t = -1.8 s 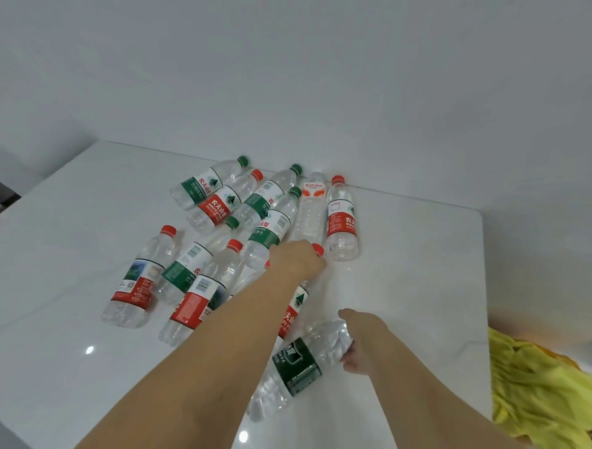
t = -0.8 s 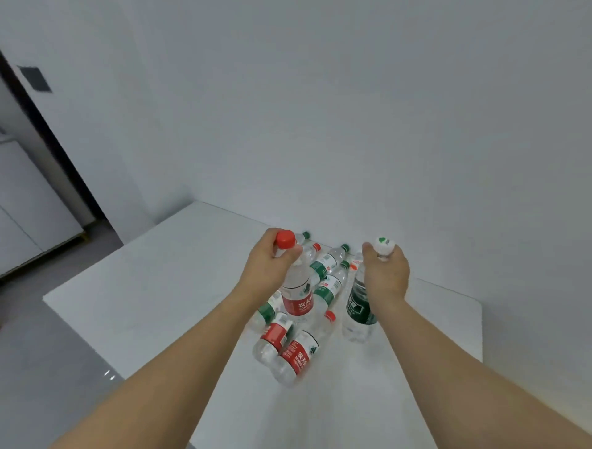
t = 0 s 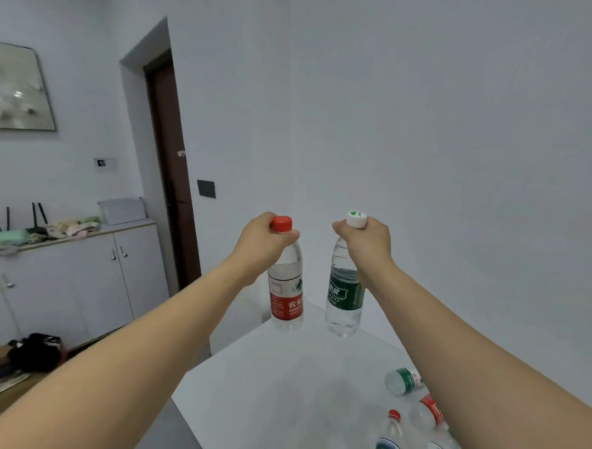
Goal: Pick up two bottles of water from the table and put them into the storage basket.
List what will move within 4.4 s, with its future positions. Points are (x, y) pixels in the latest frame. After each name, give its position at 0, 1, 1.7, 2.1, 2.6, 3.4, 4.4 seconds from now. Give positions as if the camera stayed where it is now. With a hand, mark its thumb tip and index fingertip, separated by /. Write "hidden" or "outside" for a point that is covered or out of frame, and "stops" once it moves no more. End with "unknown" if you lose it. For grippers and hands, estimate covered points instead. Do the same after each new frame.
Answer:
red-capped water bottle with red label: (286, 278) (113, 200) (82, 188) (96, 185) (103, 180) (110, 177) (125, 196)
white-capped water bottle with dark green label: (346, 281) (155, 202) (110, 190) (118, 186) (123, 182) (125, 178) (133, 199)
left hand: (298, 229)/(290, 224) (132, 179)/(126, 175) (96, 173)/(95, 170) (106, 173)/(105, 171) (110, 170)/(108, 169) (111, 170)/(110, 169) (127, 195)/(126, 193)
right hand: (335, 223)/(342, 228) (157, 172)/(163, 175) (113, 167)/(122, 169) (120, 168)/(126, 171) (123, 167)/(128, 169) (124, 169)/(127, 170) (130, 193)/(132, 193)

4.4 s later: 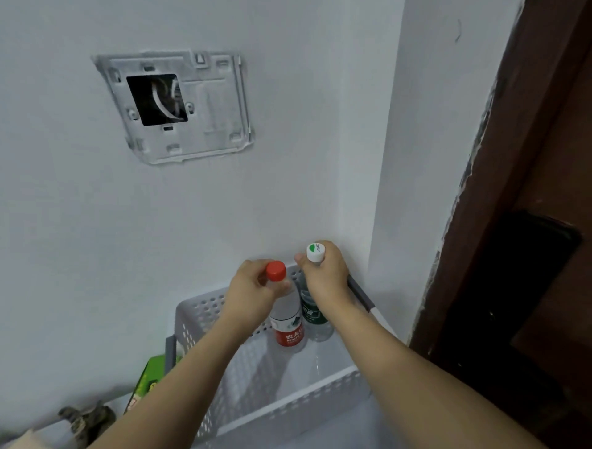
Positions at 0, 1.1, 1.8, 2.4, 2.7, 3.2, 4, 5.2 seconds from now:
red-capped water bottle with red label: (286, 311) (282, 315) (281, 323) stops
left hand: (288, 281)/(285, 270) (290, 305)/(276, 292) outside unknown
right hand: (297, 254)/(308, 254) (322, 253)/(334, 233) unknown

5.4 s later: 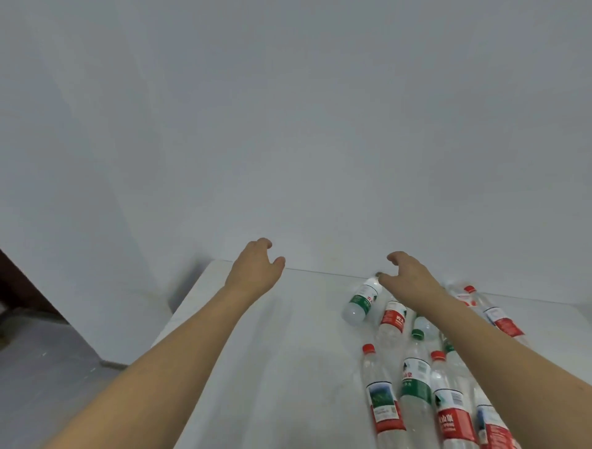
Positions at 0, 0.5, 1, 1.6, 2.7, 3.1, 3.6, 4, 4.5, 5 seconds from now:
red-capped water bottle with landscape picture label: (383, 401) (383, 401) (383, 403) (384, 402) (338, 254) (228, 261) outside outside outside outside
green-capped water bottle with green label: (416, 381) (416, 381) (410, 382) (415, 377) (412, 241) (328, 232) outside outside outside outside
left hand: (281, 254)/(268, 241) (384, 346)/(361, 350) (390, 361)/(371, 366) (388, 361)/(371, 364) (338, 185)/(319, 202) (243, 184)/(212, 196) outside outside outside outside
right hand: (381, 276)/(388, 256) (423, 339)/(427, 344) (401, 333)/(410, 345) (405, 326)/(419, 338) (400, 180)/(396, 186) (300, 166)/(302, 165) outside outside outside outside

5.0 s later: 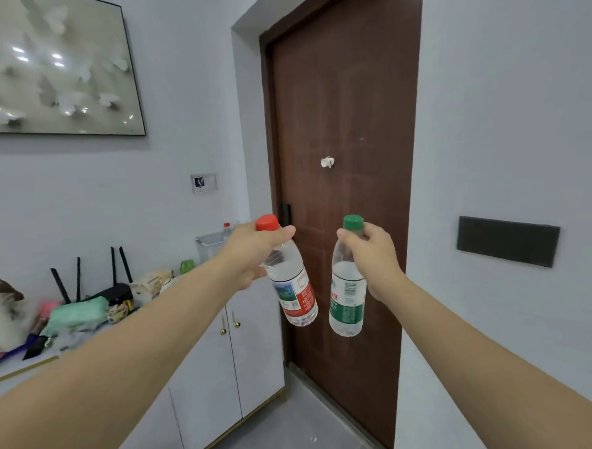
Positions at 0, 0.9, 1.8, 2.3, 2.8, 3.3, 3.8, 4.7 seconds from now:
red-capped water bottle with landscape picture label: (290, 277) (222, 206) (204, 219) (205, 238) stops
green-capped water bottle with green label: (349, 281) (257, 208) (219, 221) (216, 235) stops
left hand: (296, 228)/(284, 229) (220, 187)/(217, 189) (208, 209)/(205, 209) (210, 234)/(207, 235) (209, 240)/(207, 232) (210, 236)/(205, 231) (235, 213)/(231, 204) (289, 214)/(289, 201)
right hand: (339, 230)/(337, 241) (262, 191)/(265, 188) (220, 213)/(223, 210) (214, 230)/(215, 227) (215, 231)/(216, 225) (215, 228)/(219, 221) (247, 217)/(254, 209) (305, 219)/(313, 205)

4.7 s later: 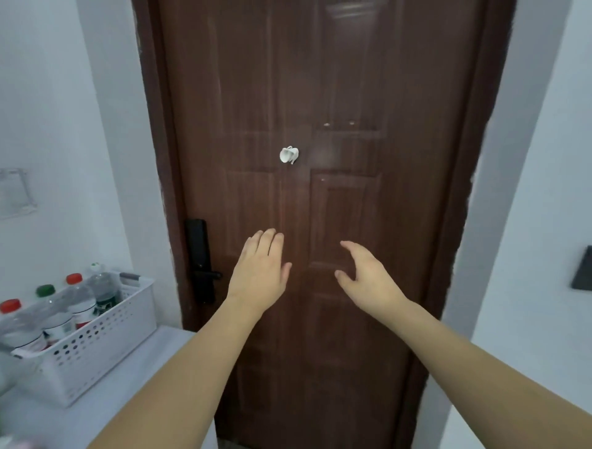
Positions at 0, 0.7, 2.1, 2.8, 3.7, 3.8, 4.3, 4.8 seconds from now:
left hand: (288, 261)/(279, 233) (537, 336)/(510, 293) outside outside outside outside outside outside
right hand: (338, 271)/(342, 239) outside outside unknown

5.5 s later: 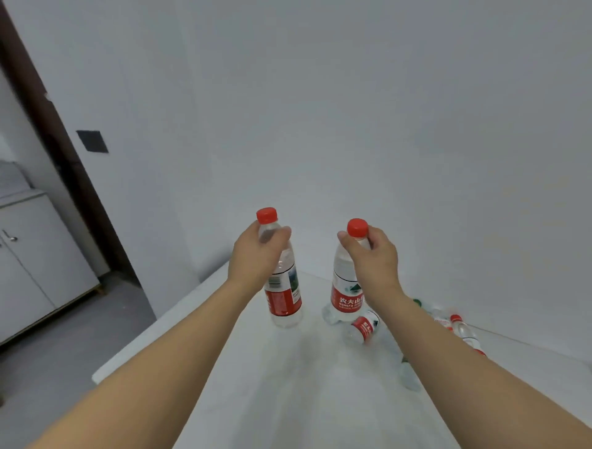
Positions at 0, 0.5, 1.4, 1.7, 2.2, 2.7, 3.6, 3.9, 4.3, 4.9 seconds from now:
red-capped water bottle with red barcode label: (281, 276) outside outside outside outside outside outside outside outside outside
red-capped water bottle with red label: (348, 278) (86, 223) outside outside outside outside outside outside outside outside
left hand: (285, 228)/(282, 236) (22, 151)/(35, 164) outside outside outside outside outside outside outside outside
right hand: (340, 231)/(345, 230) (130, 140)/(140, 150) outside/(10, 120) outside outside outside outside outside outside outside

